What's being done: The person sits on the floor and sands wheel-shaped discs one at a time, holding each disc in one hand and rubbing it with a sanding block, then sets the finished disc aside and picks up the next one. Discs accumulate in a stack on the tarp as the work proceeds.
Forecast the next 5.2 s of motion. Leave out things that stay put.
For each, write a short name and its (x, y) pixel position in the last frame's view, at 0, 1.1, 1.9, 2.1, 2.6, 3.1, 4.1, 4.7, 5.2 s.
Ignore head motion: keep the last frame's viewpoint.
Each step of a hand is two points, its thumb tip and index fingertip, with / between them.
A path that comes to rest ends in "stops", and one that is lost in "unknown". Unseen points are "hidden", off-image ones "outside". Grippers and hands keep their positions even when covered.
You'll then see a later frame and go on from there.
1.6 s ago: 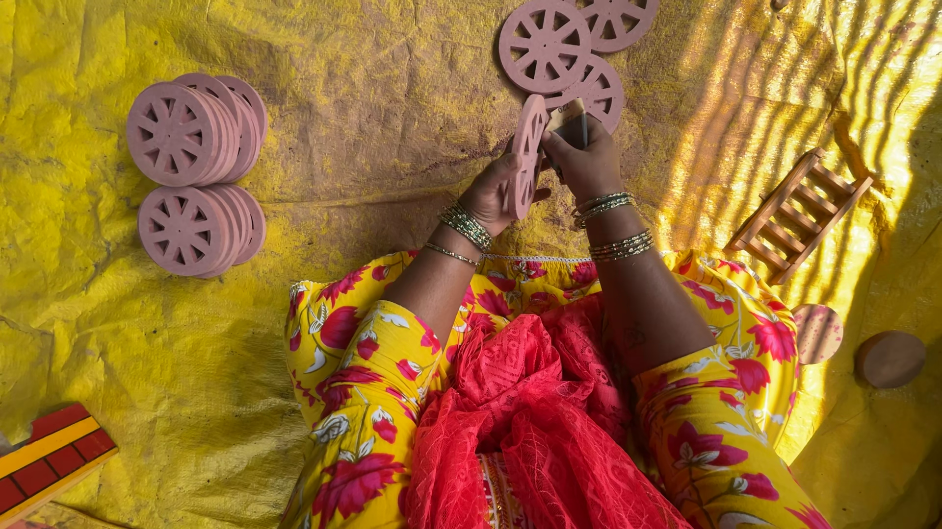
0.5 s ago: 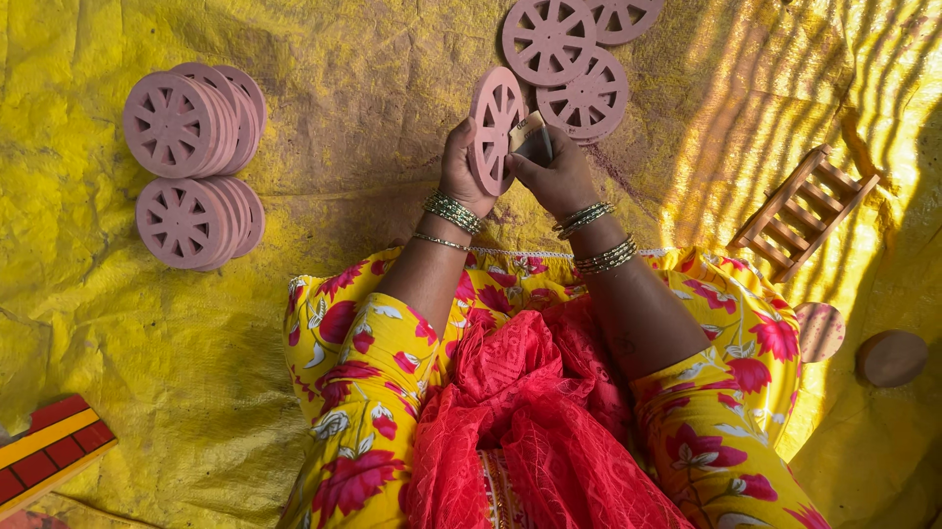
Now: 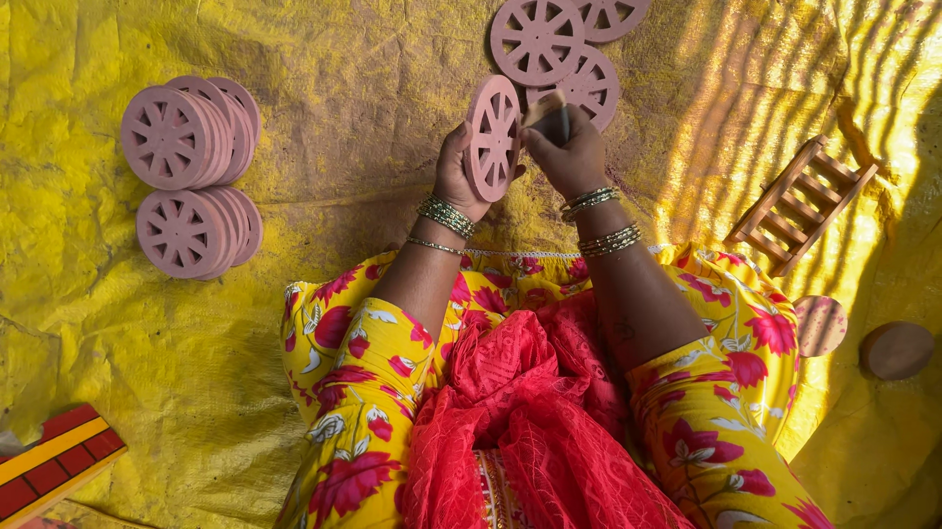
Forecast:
pink spoked wheel disc: (493, 138) (509, 144) (499, 132) (515, 172) (476, 137) (530, 161) (554, 162) (509, 158) (523, 160)
dark sanding block: (548, 119) (572, 125) (546, 141) (590, 133) (535, 244) (546, 217) (538, 237) (556, 209) (531, 201)
left hand: (463, 128)/(502, 112) (479, 133)/(517, 120) (468, 114)/(511, 98) (474, 156)/(521, 139) (429, 130)/(475, 110) (510, 172)/(546, 115) (550, 188)/(556, 127) (502, 163)/(519, 102) (510, 154)/(530, 118)
right hand: (523, 137)/(542, 120) (555, 131)/(570, 125) (536, 148)/(542, 143) (581, 134)/(594, 118) (529, 248)/(517, 227) (545, 204)/(540, 185) (536, 209)/(533, 201) (549, 186)/(562, 184) (523, 221)/(507, 184)

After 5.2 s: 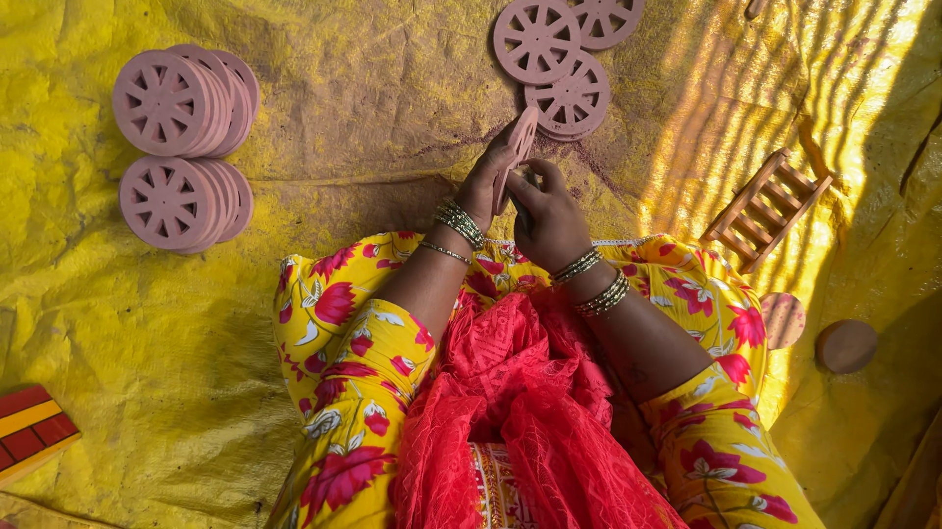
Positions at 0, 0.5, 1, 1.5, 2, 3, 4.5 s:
pink spoked wheel disc: (517, 156) (515, 165) (524, 154) (514, 154) (527, 184) (544, 213) (527, 156)
dark sanding block: (525, 191) (537, 210) (533, 186) (523, 181) (555, 162) (563, 152) (546, 158)
left hand: (506, 148)/(524, 117) (502, 139)/(506, 113) (519, 132)/(504, 151) (490, 125)/(502, 160) (530, 139)/(518, 155) (551, 170)/(540, 178) (491, 140)/(541, 120)
right hand: (516, 211)/(504, 173) (527, 228)/(513, 189) (491, 215)/(528, 160) (494, 214)/(509, 175) (547, 176)/(552, 123) (570, 154)/(557, 124) (557, 134)/(578, 95)

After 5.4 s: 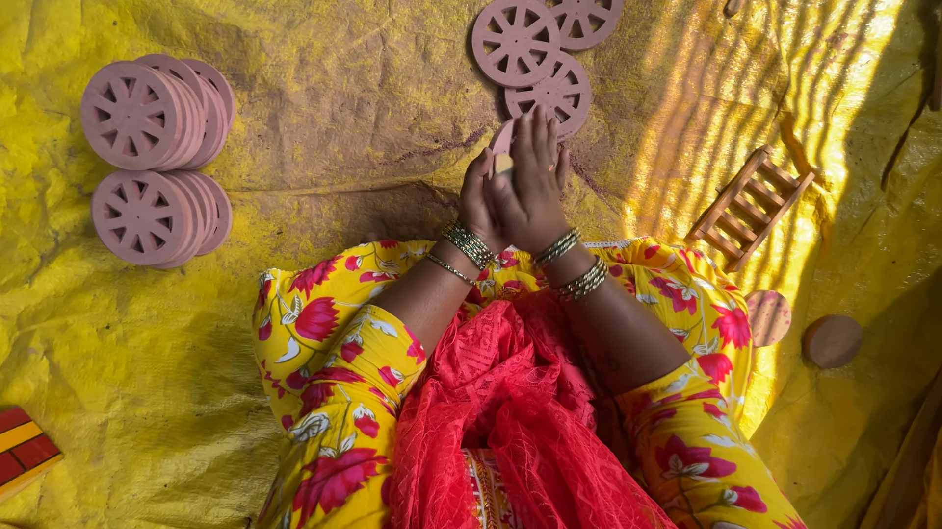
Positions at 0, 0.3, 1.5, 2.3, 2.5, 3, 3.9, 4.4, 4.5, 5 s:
pink spoked wheel disc: (506, 159) (515, 181) (506, 136) (487, 92) (488, 113) (517, 141) (513, 144) (517, 145) (515, 148) (520, 161)
dark sanding block: (503, 168) (501, 184) (492, 246) (529, 215) (585, 161) (519, 164) (506, 197) (506, 203) (519, 202) (557, 156)
left hand: (480, 154)/(528, 127) (490, 161)/(529, 142) (477, 131)/(471, 129) (418, 119)/(503, 89) (398, 129)/(502, 97) (476, 155)/(520, 125) (475, 156)/(519, 110) (499, 174)/(517, 122) (491, 173)/(517, 125) (523, 178)/(539, 126)
right hand: (509, 174)/(539, 120) (526, 154)/(549, 107) (530, 169)/(494, 173) (541, 211)/(551, 160) (590, 161)/(611, 125) (515, 190)/(503, 151) (509, 196)/(502, 167) (505, 212)/(493, 180) (514, 200)/(499, 179) (533, 152)/(533, 153)

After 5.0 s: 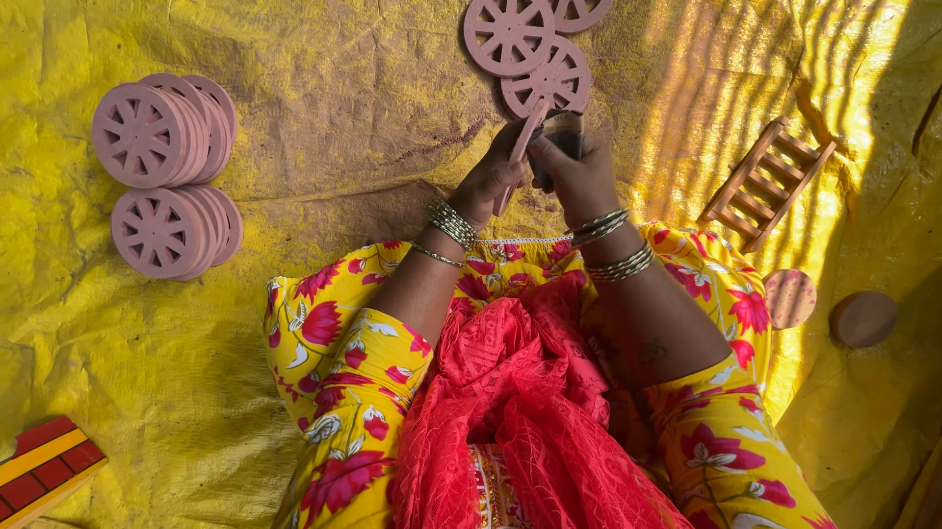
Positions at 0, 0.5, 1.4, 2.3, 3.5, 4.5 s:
pink spoked wheel disc: (521, 151) (526, 145) (531, 148) (510, 157) (498, 146) (456, 119)
dark sanding block: (558, 144) (561, 131) (561, 135) (553, 124) (537, 143) (487, 166)
left hand: (523, 170)/(538, 114) (529, 159)/(530, 116) (532, 179)/(526, 128) (501, 143)/(518, 118) (480, 138)/(502, 117) (435, 133)/(444, 81)
right hand: (532, 142)/(533, 143) (542, 132)/(551, 132) (542, 130)/(550, 126) (528, 132)/(550, 120) (516, 150)/(530, 139) (495, 177)/(474, 139)

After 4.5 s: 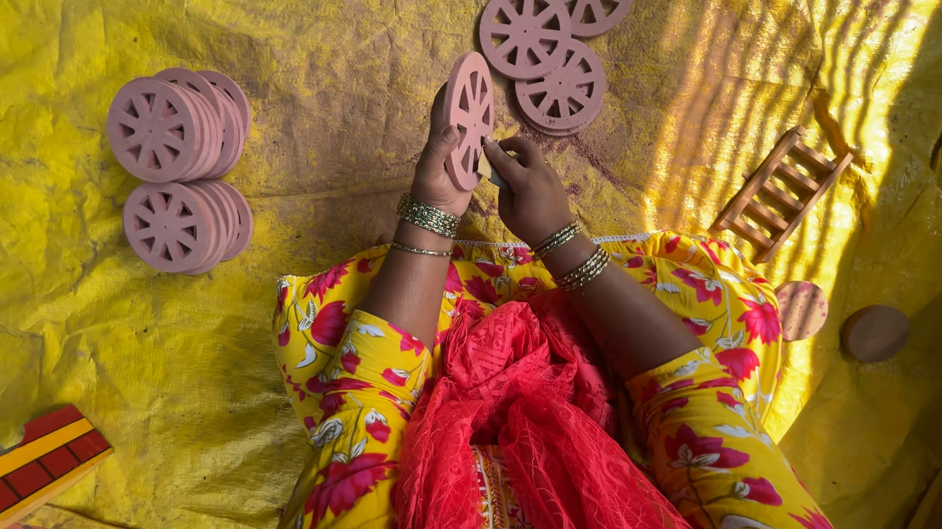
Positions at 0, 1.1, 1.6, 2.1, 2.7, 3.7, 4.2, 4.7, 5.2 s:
pink spoked wheel disc: (469, 121) (483, 124) (468, 115) hidden hidden (548, 132) (294, 165) (203, 222) (166, 230)
dark sanding block: (499, 169) (522, 153) (538, 161) (526, 148) (523, 156) (562, 103) (571, 158) stops
left hand: (448, 135)/(458, 82) (457, 131)/(485, 99) (438, 99)/(446, 97) (549, 162)/(541, 152) (565, 194)/(570, 157) (529, 120)/(532, 103) (304, 181)/(280, 165) (217, 237)/(199, 239) (246, 227)/(205, 219)
right hand: (506, 180)/(486, 142) (530, 175)/(525, 122) (509, 175)/(521, 122) (520, 153)/(533, 132) (513, 169)/(525, 135) (559, 109)/(591, 69) (503, 153)/(504, 145) (313, 225)/(300, 198) (584, 219)/(579, 186)

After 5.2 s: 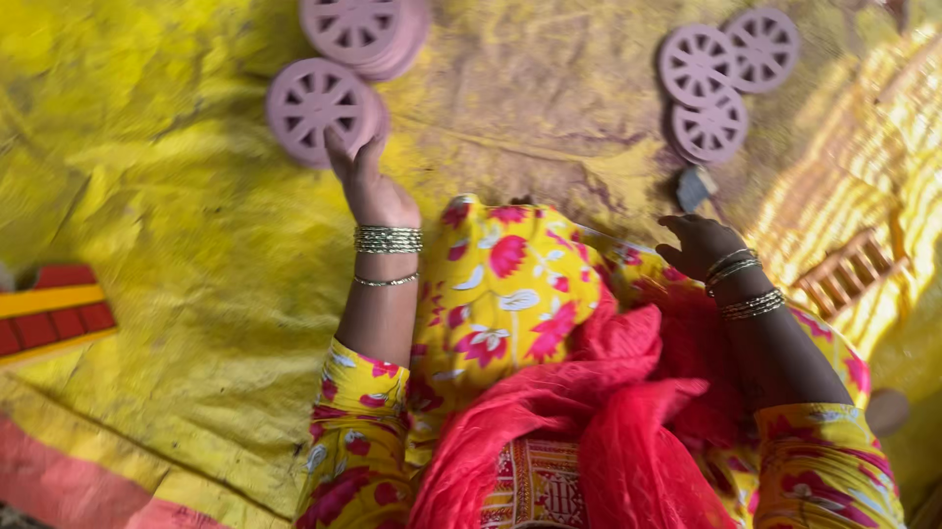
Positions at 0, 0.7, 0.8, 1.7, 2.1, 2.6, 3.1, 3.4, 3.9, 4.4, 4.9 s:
dark sanding block: (693, 187) (673, 186) (667, 186) (661, 198) (726, 167) hidden hidden hidden hidden hidden hidden
pink spoked wheel disc: (699, 66) (663, 72) (656, 74) (671, 157) (626, 175) (614, 195) (620, 194) (623, 193) (626, 196) stops
left hand: (378, 142)/(327, 120) (630, 137)/(660, 95) (621, 131)/(651, 90) (624, 187)/(654, 156) (608, 187)/(619, 170) (615, 210)/(625, 195) (625, 206)/(626, 198) (609, 211)/(628, 188) (619, 207)/(623, 197) (623, 212)/(623, 201) (625, 214)/(632, 197)
right hand: (658, 249)/(659, 219) (615, 217)/(651, 170) (610, 219)/(647, 173) (617, 219)/(641, 173) (680, 177)/(707, 142) (646, 168)/(640, 165) (631, 190)/(615, 178) (658, 161)/(639, 156) (639, 180)/(629, 172) (628, 184)/(623, 174) (655, 161)/(653, 152)

